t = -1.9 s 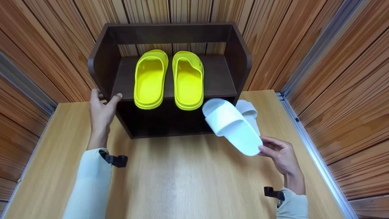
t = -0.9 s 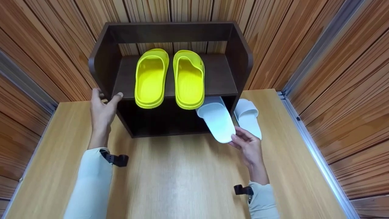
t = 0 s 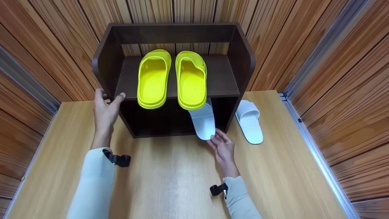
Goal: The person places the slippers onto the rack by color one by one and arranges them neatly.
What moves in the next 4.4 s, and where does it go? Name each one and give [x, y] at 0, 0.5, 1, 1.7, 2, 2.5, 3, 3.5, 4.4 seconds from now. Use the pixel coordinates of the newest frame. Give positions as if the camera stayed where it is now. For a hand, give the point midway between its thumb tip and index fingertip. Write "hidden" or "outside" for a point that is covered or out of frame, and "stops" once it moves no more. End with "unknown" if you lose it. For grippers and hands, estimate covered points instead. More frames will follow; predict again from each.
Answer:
right hand: [216, 134] [210, 133] [212, 134] [211, 134] [216, 134] [224, 132] [248, 131] [259, 136] [269, 139]

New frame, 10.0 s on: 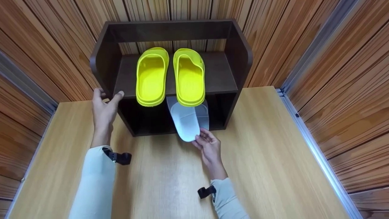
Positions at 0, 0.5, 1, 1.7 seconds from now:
white slide slipper: [183, 117] [175, 115] [172, 115] [171, 117]
right hand: [200, 133] [189, 132] [185, 132] [181, 132]

